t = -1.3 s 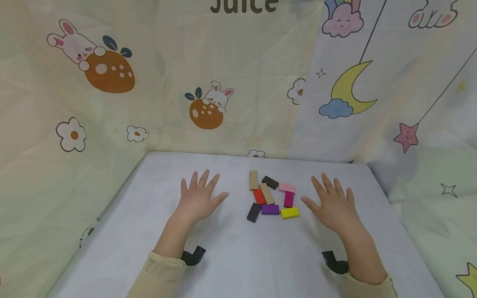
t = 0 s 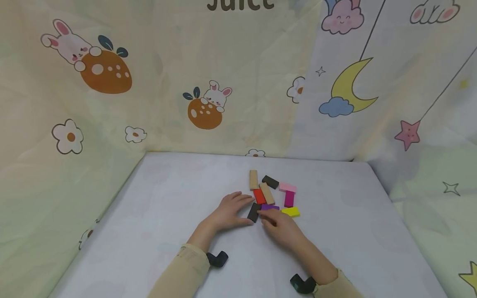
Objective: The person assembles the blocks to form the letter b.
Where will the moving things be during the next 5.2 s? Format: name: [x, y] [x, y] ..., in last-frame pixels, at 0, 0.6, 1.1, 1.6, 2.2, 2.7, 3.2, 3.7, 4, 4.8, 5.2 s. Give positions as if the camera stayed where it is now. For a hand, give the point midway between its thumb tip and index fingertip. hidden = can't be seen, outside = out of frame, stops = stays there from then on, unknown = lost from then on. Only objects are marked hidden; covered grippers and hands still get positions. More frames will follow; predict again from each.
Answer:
dark brown block: [254, 213] [249, 214] [244, 219] stops
red block: [259, 196] [259, 196] [259, 196] [259, 196] [258, 198] [257, 199] [254, 201] [253, 200] [251, 199] [244, 202] [243, 202]
left hand: [255, 212] [251, 215] [246, 221] stops
right hand: [261, 219] [260, 220] [264, 221] [265, 217] [259, 216] [257, 207] [256, 201] [254, 201] [252, 200] [245, 203] [245, 204]

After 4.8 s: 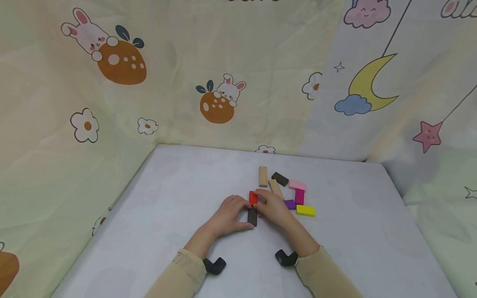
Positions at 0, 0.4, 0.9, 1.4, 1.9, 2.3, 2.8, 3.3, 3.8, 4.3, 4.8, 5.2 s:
plain wooden block: [263, 176] [263, 176] [263, 176] [263, 176] [263, 176] [262, 176] [260, 176] [260, 177] [259, 176] [254, 179] stops
right hand: [255, 200] [255, 200] [255, 199] [264, 195] [269, 189] [264, 187] [263, 174] [262, 175] [260, 176] [255, 180] stops

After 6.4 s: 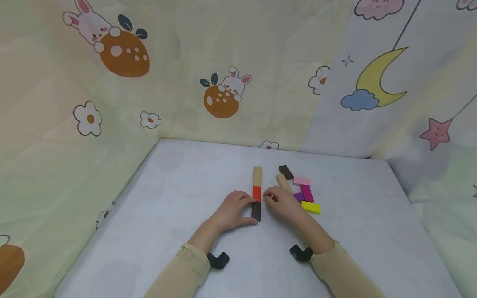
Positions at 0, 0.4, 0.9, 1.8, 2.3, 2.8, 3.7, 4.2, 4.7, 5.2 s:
plain wooden block: [284, 183] [284, 183] [284, 185] [279, 185] [277, 186] [275, 185] [266, 161] [262, 158] [258, 157] [257, 158]
right hand: [265, 198] [281, 205] [289, 193] [280, 190] [277, 186] [278, 186] [269, 163] [264, 157] [260, 156] [260, 157]

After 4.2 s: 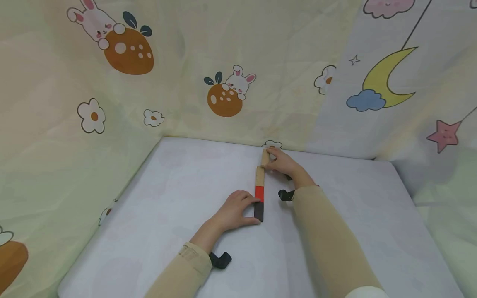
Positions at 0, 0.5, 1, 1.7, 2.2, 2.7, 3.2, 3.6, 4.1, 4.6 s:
right hand: [267, 157] [264, 156] [263, 157] [263, 158] [264, 158] [278, 180] [310, 204] [324, 208] [327, 210] [321, 213]

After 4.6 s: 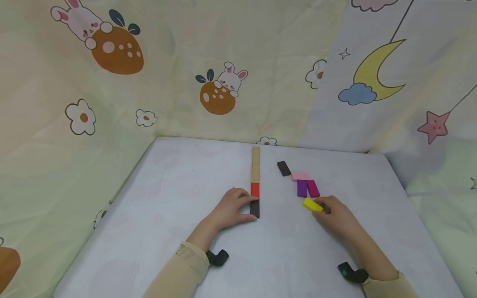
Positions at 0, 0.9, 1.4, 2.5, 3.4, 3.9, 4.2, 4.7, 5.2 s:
yellow block: [312, 204] [299, 201] [281, 184] [274, 171] [268, 169] stops
right hand: [316, 208] [303, 205] [284, 188] [277, 171] [272, 170] [271, 170] [271, 171] [271, 170] [277, 177]

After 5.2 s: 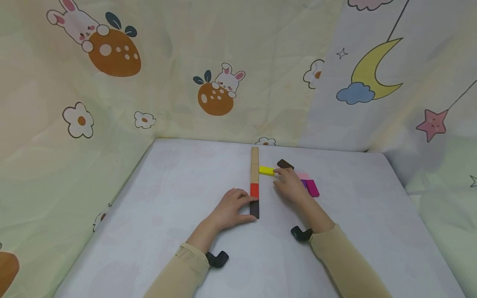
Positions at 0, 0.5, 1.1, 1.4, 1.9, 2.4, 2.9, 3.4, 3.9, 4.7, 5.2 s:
purple block: [304, 184] [304, 184] [297, 188] [298, 191] [296, 193] [295, 192] [286, 188] [289, 182] [284, 177] stops
right hand: [276, 177] [293, 195] [298, 202] [301, 197] [300, 197] [299, 194] [290, 188] [293, 182] [289, 177] stops

